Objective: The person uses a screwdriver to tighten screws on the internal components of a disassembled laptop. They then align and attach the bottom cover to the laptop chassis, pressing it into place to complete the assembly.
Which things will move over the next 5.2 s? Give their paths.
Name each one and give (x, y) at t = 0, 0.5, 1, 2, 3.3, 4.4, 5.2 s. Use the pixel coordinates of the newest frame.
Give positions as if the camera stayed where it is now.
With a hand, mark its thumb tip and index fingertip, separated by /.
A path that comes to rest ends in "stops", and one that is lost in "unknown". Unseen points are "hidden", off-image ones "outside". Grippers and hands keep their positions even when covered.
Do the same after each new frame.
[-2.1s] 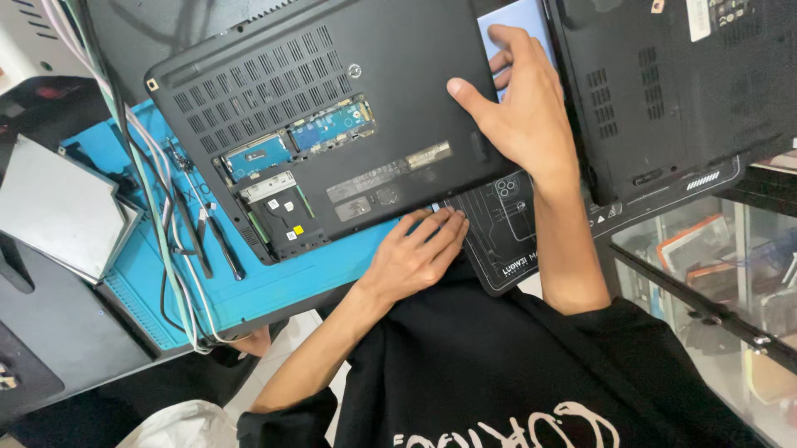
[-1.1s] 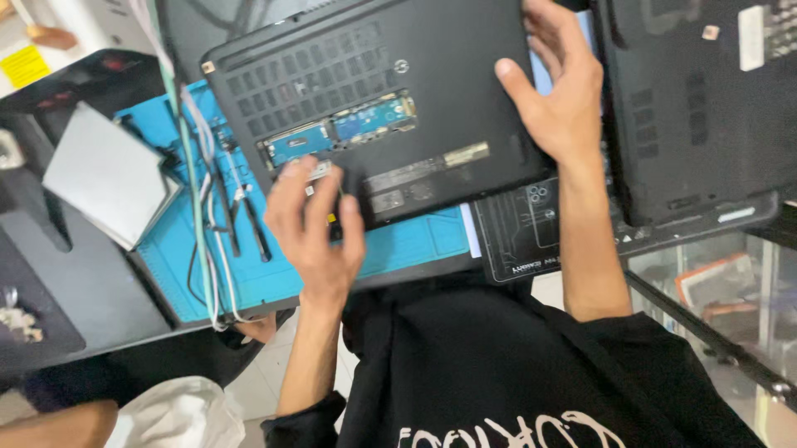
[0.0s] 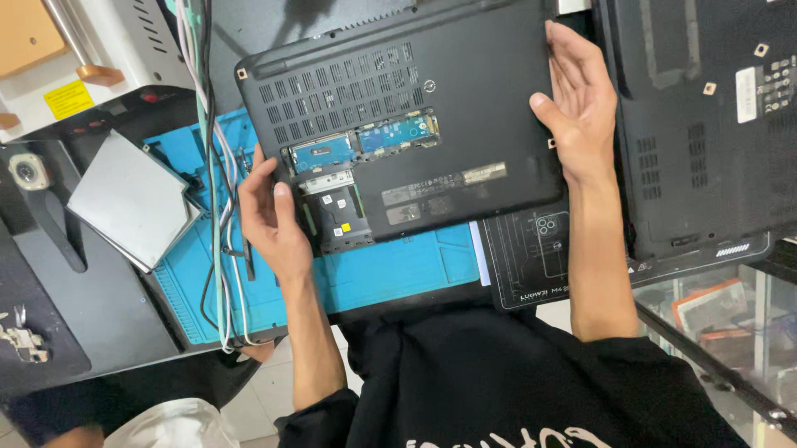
left hand: (282, 185)/(270, 160) (283, 173)/(273, 149) (260, 183)/(249, 159) (130, 271)/(127, 272) (318, 188)/(301, 166) (322, 194)/(308, 171) (288, 209)/(311, 191)
right hand: (527, 100)/(553, 31) (517, 99)/(545, 35) (523, 99)/(550, 31) (400, 186)/(390, 118) unknown

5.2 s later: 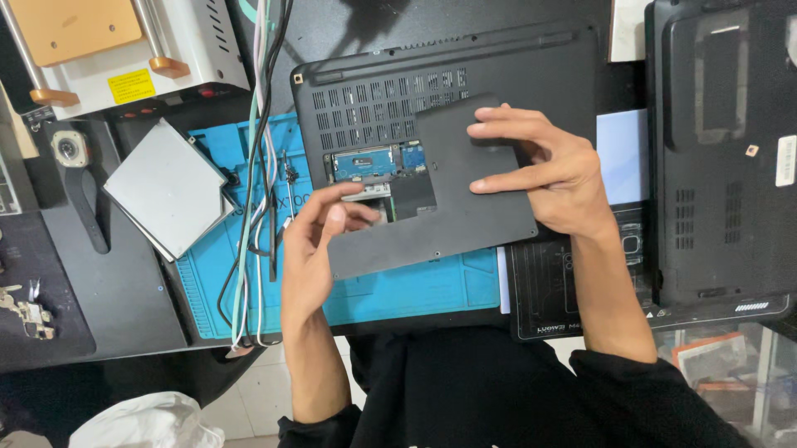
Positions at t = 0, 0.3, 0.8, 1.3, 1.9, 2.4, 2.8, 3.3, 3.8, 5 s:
black L-shaped cover panel: (463, 205) (477, 214) (388, 155) (370, 169) (369, 169) (370, 172) (367, 166) (368, 168) stops
left hand: (335, 208)/(356, 193) (337, 216)/(369, 202) (346, 203)/(335, 186) (330, 230)/(330, 229) (341, 239)/(340, 234) (351, 232)/(330, 250) (363, 226)/(326, 234) (366, 230)/(321, 214) (353, 256)/(331, 231) (345, 250)/(311, 212)
right hand: (522, 188)/(484, 184) (496, 224)/(494, 201) (478, 169)/(456, 134) (455, 179)/(443, 128) (471, 172)/(468, 132) (462, 167)/(463, 131) (460, 162)/(462, 127) (442, 166)/(444, 134) (383, 221)/(381, 155) (379, 226)/(381, 150)

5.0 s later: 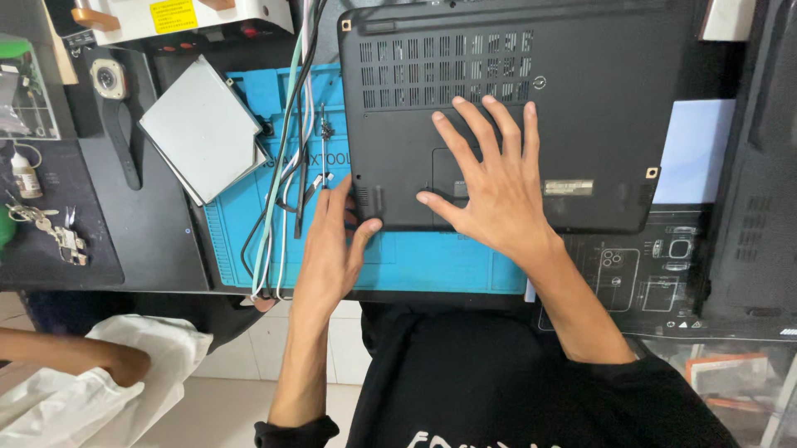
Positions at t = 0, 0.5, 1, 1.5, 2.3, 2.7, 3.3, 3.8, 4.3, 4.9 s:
left hand: (381, 219)/(352, 173) (384, 215)/(350, 157) (391, 156)/(367, 108) (385, 142)/(374, 104) (385, 142)/(375, 112) (407, 187)/(381, 102) (411, 212)/(382, 103) (409, 209)/(383, 101) (413, 204)/(381, 116) (379, 196)/(389, 128)
right hand: (420, 199)/(439, 117) (421, 214)/(448, 98) (429, 173)/(443, 104) (435, 143)/(436, 105) (436, 148)/(436, 109) (437, 143)/(440, 106) (438, 144)/(440, 103) (438, 144)/(438, 104) (424, 159)/(440, 99) (425, 156)/(440, 97)

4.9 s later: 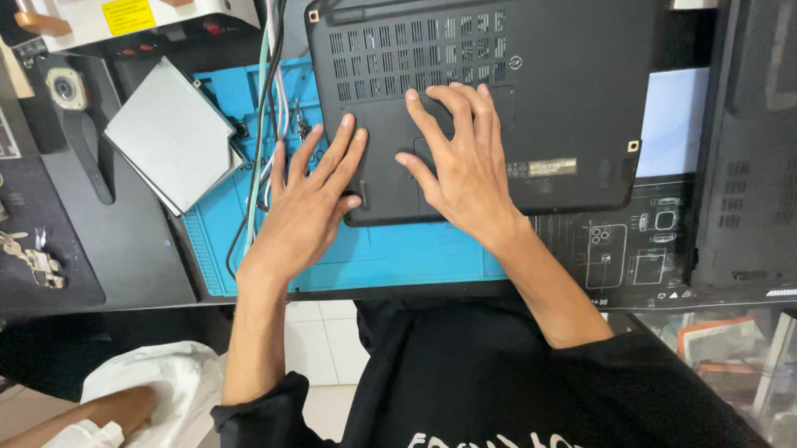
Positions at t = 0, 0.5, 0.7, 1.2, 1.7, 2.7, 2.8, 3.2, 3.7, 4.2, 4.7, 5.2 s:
black-handled screwdriver: hidden (307, 193) (307, 193) (307, 193) (307, 193) (307, 193) (307, 193) (307, 193) (307, 193) (307, 193) (298, 191) (374, 136)
left hand: (357, 204)/(360, 133) (358, 207)/(349, 127) (368, 209)/(353, 147) (397, 199)/(373, 133) (421, 167)/(413, 107) (451, 165)/(457, 103) (455, 160)/(459, 102) (461, 164)/(454, 101) (440, 162)/(414, 96) (401, 165)/(381, 116) (303, 213)/(292, 216) (350, 156)/(345, 147)
right hand: (401, 158)/(410, 97) (402, 161)/(413, 97) (401, 161)/(413, 97) (406, 162)/(419, 100) (426, 159)/(438, 95) (458, 154)/(473, 99) (461, 155)/(474, 102) (472, 165)/(478, 107) (464, 169)/(490, 100) (459, 171)/(485, 99) (468, 154)/(488, 94) (473, 148)/(491, 93)

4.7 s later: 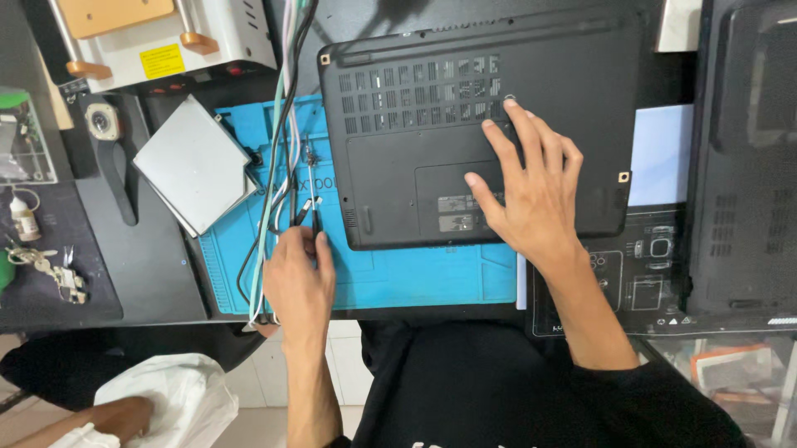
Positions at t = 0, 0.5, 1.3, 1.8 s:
black-handled screwdriver: (315, 213) (386, 162) (419, 125) (405, 172)
left hand: (320, 234)/(310, 236) (361, 183)/(358, 175) (399, 135)/(396, 129) (379, 171)/(378, 174)
right hand: (472, 178)/(489, 124) (477, 173)/(492, 123) (479, 174)/(494, 125) (505, 162)/(515, 144)

